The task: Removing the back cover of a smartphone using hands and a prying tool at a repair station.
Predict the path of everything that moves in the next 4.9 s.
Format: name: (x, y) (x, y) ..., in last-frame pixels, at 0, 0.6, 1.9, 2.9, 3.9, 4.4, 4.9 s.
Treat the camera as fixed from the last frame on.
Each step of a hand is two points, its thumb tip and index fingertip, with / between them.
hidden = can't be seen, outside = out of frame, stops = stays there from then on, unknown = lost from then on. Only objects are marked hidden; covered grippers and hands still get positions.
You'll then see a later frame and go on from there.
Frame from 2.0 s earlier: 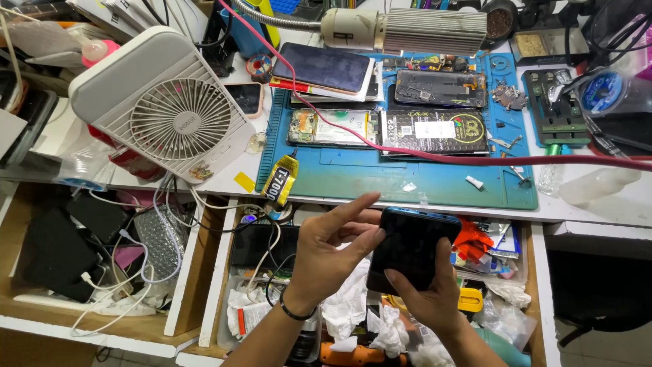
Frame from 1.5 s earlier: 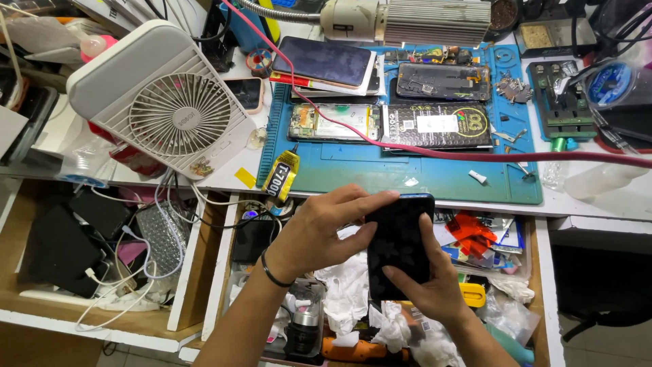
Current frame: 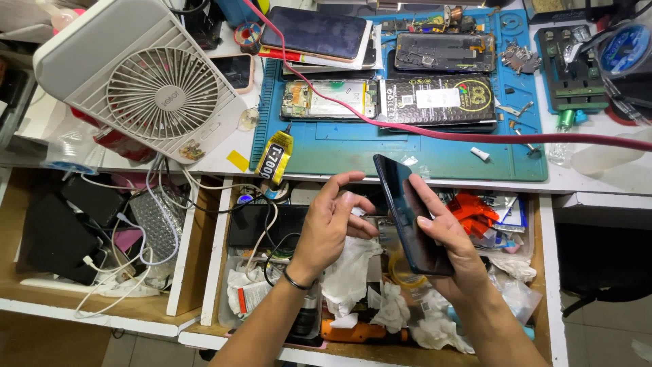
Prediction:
black smartphone with blue frame: (412, 216) (391, 226) (387, 241) (383, 238) (381, 235) (412, 227) (404, 237)
left hand: (350, 195)/(362, 176) (384, 235)/(388, 204) (367, 223)/(377, 205) (349, 206)/(375, 196) (416, 206)/(366, 197) (344, 175)/(336, 188) (384, 203)/(392, 166)
right hand: (423, 220)/(415, 176) (392, 245)/(401, 185) (384, 272)/(395, 234) (384, 267)/(388, 226) (382, 261)/(377, 224) (406, 252)/(434, 185) (407, 265)/(424, 193)

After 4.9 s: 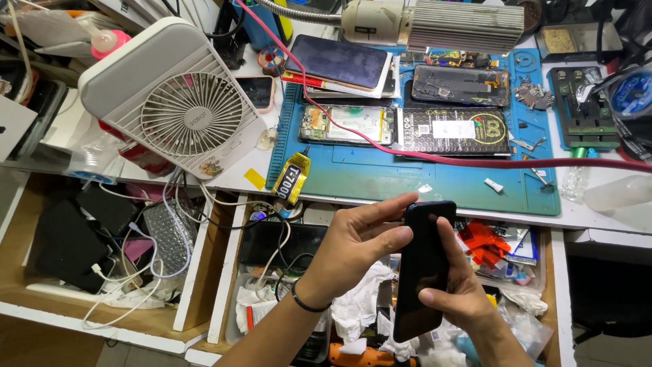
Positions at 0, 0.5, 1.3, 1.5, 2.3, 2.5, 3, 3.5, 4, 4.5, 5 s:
black smartphone with blue frame: (423, 267) (408, 266) (419, 248) (415, 249) (421, 249) stops
left hand: (408, 234)/(415, 197) (385, 229)/(383, 229) (394, 215)/(405, 206) (404, 218)/(401, 211) (388, 222)/(403, 211) (389, 220)/(422, 214) (392, 223)/(416, 214) (393, 222)/(408, 211) (390, 225)/(402, 217) stops
right hand: (423, 294)/(441, 223) (405, 295)/(409, 245) (411, 273)/(420, 232) (410, 274)/(415, 233) (411, 275)/(427, 232) stops

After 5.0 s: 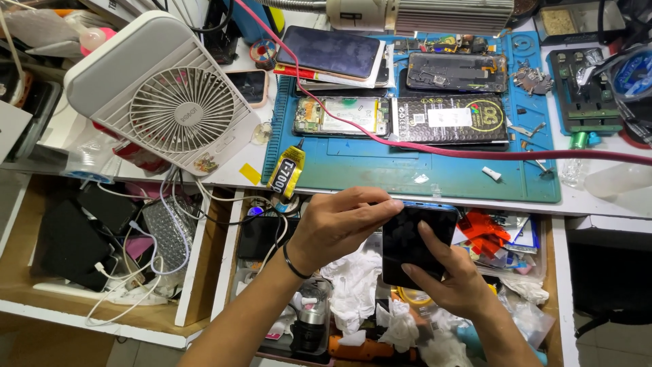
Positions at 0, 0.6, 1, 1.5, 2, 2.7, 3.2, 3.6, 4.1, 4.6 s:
black smartphone with blue frame: (418, 244) (414, 246) (413, 246) (409, 236) (406, 230) (410, 231) (407, 231) (404, 235) (408, 246) (406, 251)
left hand: (385, 215)/(396, 206) (378, 211)/(408, 209) (392, 224)/(405, 203) (397, 215)/(404, 191) (393, 209)/(399, 185) (388, 207)/(405, 193) (392, 200)/(400, 200) (407, 206)/(397, 205) (385, 216)/(393, 205) (394, 220)/(395, 208)
right hand: (409, 272)/(422, 226) (407, 273)/(417, 229) (407, 273)/(417, 234) (395, 266)/(410, 238) (394, 268)/(409, 237) (396, 270)/(413, 242) (396, 267)/(406, 244) (398, 266)/(406, 238) (399, 278)/(415, 237) (395, 283)/(409, 237)

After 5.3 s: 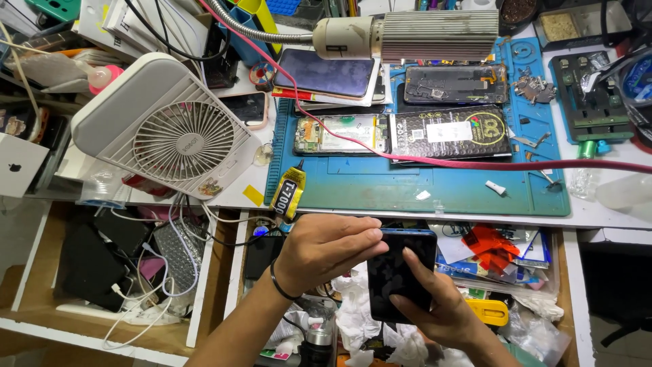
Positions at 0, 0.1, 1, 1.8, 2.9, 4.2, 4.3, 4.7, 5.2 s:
left hand: (385, 249)/(380, 235) (383, 248)/(380, 236) (386, 242)/(399, 228) (384, 250)/(381, 240) (381, 239)/(398, 232) (374, 243)/(385, 234) (377, 243)/(384, 235) (393, 239)/(394, 231) (384, 234)/(392, 222)
right hand: (395, 302)/(405, 252) (396, 301)/(404, 252) (396, 300)/(402, 248) (392, 302)/(398, 250) (393, 301)/(397, 249) (402, 301)/(407, 267) (403, 300)/(406, 266) (402, 297)/(404, 259) (403, 292)/(408, 252)

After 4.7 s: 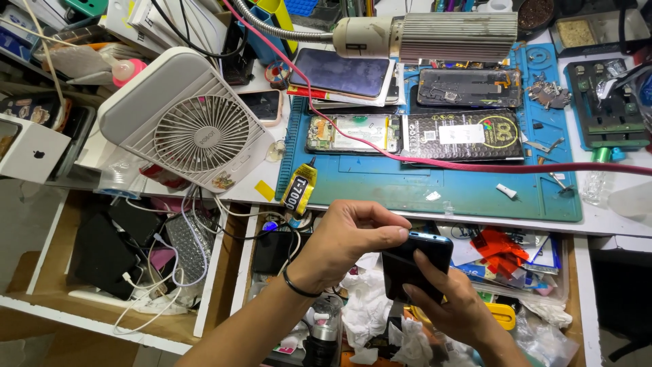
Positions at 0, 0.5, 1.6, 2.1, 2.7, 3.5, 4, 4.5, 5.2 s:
black smartphone with blue frame: (416, 266) (415, 266) (423, 266) (425, 260) (424, 256) (414, 255) (417, 255) (441, 258) (449, 257)
left hand: (406, 235)/(407, 228) (397, 230)/(405, 219) (418, 228)/(418, 223) (410, 248)/(408, 208) (407, 240)/(405, 204) (408, 235)/(408, 202) (434, 236)/(433, 206) (417, 223)/(429, 185) (419, 231)/(429, 188)
right hand: (410, 296)/(414, 257) (411, 291)/(418, 251) (414, 293)/(427, 254) (414, 294)/(429, 263) (416, 294)/(424, 263) (413, 286)/(406, 260) (414, 285)/(416, 251) (428, 295)/(457, 259) (426, 290)/(453, 266)

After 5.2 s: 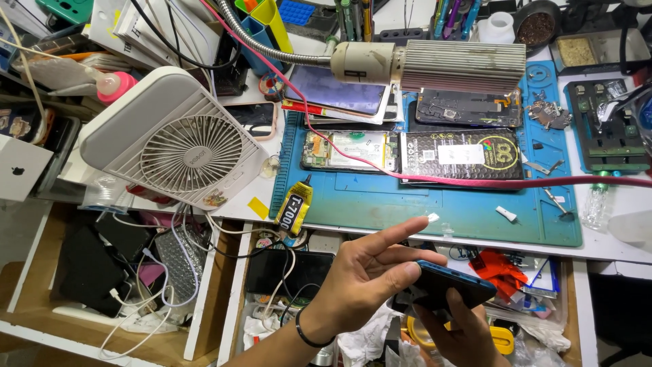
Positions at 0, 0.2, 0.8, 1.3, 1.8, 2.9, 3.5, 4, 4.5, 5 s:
black smartphone with blue frame: (446, 287) (445, 288) (417, 284) (426, 282) (464, 258) (442, 274) (424, 255) (414, 251) (423, 282) (417, 284)
yellow T-7000 glue tube: (294, 209) (294, 209) (294, 209) (294, 209) (294, 209) (410, 289) (417, 266) (406, 260) (417, 292) (406, 300)
small white glue cap: (505, 214) (505, 214) (505, 214) (505, 214) (505, 214) (505, 214) (505, 214) (451, 247) (361, 302) (398, 275)
left hand: (417, 269)/(427, 221) (417, 269)/(427, 221) (416, 257)/(416, 213) (473, 254)/(470, 248) outside (408, 282)/(407, 278) (552, 282)/(534, 280) (551, 217)/(550, 218) (374, 308)/(371, 301) (401, 279)/(393, 259)
right hand: (422, 313)/(450, 293) (421, 313)/(449, 292) (412, 308)/(417, 276) (418, 302)/(423, 257) (453, 274)/(493, 217) (442, 285)/(425, 256) (419, 287)/(410, 277) (407, 283)/(404, 264) (415, 308)/(402, 293) (403, 314)/(395, 312)

